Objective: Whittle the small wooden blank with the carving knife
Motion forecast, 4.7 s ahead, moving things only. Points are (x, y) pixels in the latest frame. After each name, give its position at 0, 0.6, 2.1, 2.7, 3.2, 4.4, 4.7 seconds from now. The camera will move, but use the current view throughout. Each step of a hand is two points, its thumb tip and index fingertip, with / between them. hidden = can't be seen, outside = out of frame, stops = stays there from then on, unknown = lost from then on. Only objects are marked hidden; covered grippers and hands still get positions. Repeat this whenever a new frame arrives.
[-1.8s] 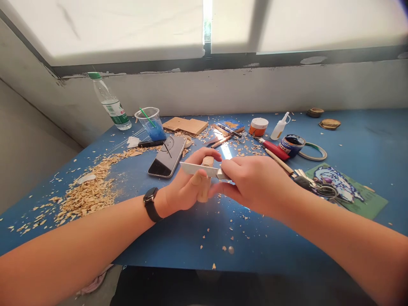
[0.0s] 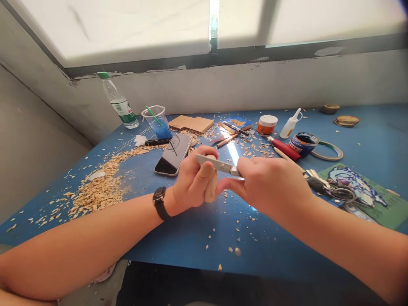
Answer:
small wooden blank: (211, 180) (217, 168) (222, 172) (221, 170) (218, 179) (221, 173) (219, 176)
carving knife with silver blade: (229, 168) (224, 174) (224, 183) (226, 178) (224, 174) (223, 182) (224, 175)
left hand: (213, 162)/(221, 161) (216, 181)/(229, 150) (229, 187)/(237, 165) (226, 175)/(233, 162) (221, 163)/(229, 160) (231, 187)/(235, 166) (227, 170)/(234, 162)
right hand: (221, 180)/(247, 178) (223, 182)/(236, 179) (235, 187)/(229, 178) (233, 181)/(241, 183) (234, 177)/(248, 182) (238, 188)/(232, 180) (234, 180)/(243, 180)

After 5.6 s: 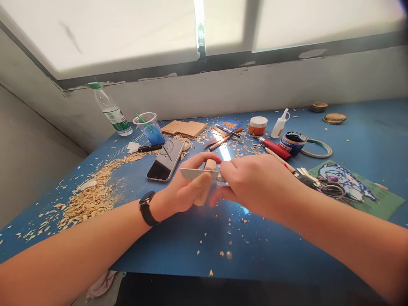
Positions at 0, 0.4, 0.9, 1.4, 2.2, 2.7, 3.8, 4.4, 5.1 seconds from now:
small wooden blank: (207, 179) (213, 174) (208, 181) (206, 184) (212, 175) (209, 178) (212, 172) (210, 182) hidden
carving knife with silver blade: (215, 176) (216, 183) (215, 175) (218, 173) (217, 183) (217, 177) (221, 177) (219, 176) (225, 163)
left hand: (213, 175)/(224, 164) (218, 182)/(227, 166) (208, 166)/(220, 162) (207, 170)/(223, 163) (219, 183)/(228, 164) (215, 171)/(224, 165) (219, 175)/(229, 165) (215, 169)/(224, 165) unknown
right hand: (221, 189)/(233, 182) (214, 191)/(229, 179) (216, 184)/(234, 180) (212, 192)/(231, 176) (229, 186)/(228, 179) (230, 183)/(232, 180) (217, 193)/(234, 182) (229, 184)/(237, 181) (216, 185)/(245, 176)

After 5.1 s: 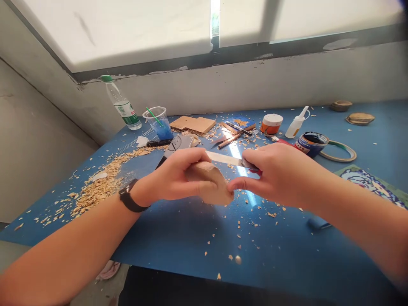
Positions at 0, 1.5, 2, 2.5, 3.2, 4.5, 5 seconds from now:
small wooden blank: hidden (220, 171) (221, 176) (209, 167) (205, 160) stops
carving knife with silver blade: (238, 162) (224, 180) (223, 187) (211, 174) (208, 171) (211, 172) (214, 169)
right hand: (227, 184)/(258, 177) (247, 180)/(242, 182) (247, 191)/(240, 189) (231, 177)/(230, 177) (228, 171)/(221, 168) (230, 178)/(225, 173) (228, 175)/(231, 174)

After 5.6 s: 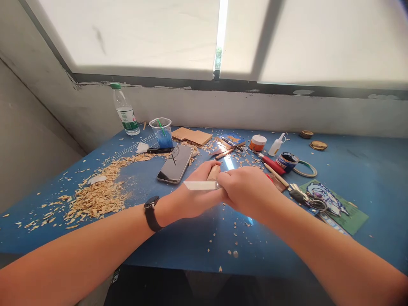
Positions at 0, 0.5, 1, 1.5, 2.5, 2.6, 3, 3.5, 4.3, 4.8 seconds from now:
carving knife with silver blade: (213, 185) (220, 175) (215, 186) (218, 179) (216, 175) (215, 177) (217, 182) (216, 186) (221, 180) (216, 188)
left hand: (230, 191)/(225, 173) (230, 180)/(219, 173) (230, 188)/(225, 169) (230, 188)/(219, 169) (231, 184)/(222, 172) (231, 185)/(223, 172) (231, 185)/(222, 184) (231, 190)/(222, 173) (234, 190)/(218, 172) (233, 193)/(225, 177)
right hand: (225, 191)/(227, 189) (227, 183)/(232, 185) (229, 190)/(230, 190) (226, 186)/(232, 188) (227, 183)/(229, 182) (227, 184)/(228, 182) (230, 186)/(231, 186) (230, 189)/(232, 188) (229, 186)/(235, 188) (233, 191)/(234, 192)

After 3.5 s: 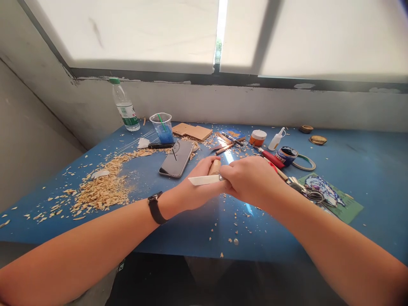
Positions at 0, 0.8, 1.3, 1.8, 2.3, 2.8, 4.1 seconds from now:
left hand: (231, 182)/(222, 166) (234, 181)/(218, 164) (233, 184)/(226, 170) (235, 178)/(222, 165) (228, 180)/(218, 155) (228, 178)/(217, 160) (229, 179)/(217, 159)
right hand: (230, 181)/(232, 180) (229, 178)/(235, 181) (233, 183)/(234, 184) (229, 180)/(230, 179) (222, 179)/(223, 176) (220, 175)/(226, 176) (223, 180)/(228, 179)

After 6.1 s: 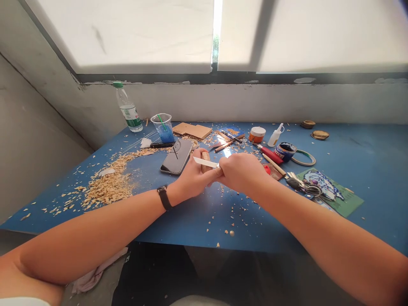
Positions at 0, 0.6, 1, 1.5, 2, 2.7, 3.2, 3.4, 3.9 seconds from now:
carving knife with silver blade: (216, 165) (215, 173) (215, 173) (215, 167) (214, 169) (214, 169) (214, 168) (215, 163) (212, 168)
left hand: (227, 170)/(212, 158) (224, 178)/(220, 160) (224, 176)/(218, 158) (218, 163)/(216, 159) (212, 160)/(215, 155) (213, 161)/(216, 157) (213, 158)/(214, 160) stops
right hand: (215, 174)/(227, 172) (215, 181)/(227, 177) (214, 179)/(224, 176) (208, 178)/(221, 171) (210, 181)/(217, 174) (213, 177)/(219, 175) (213, 174)/(220, 173) (210, 176)/(224, 170) (209, 177)/(219, 175)

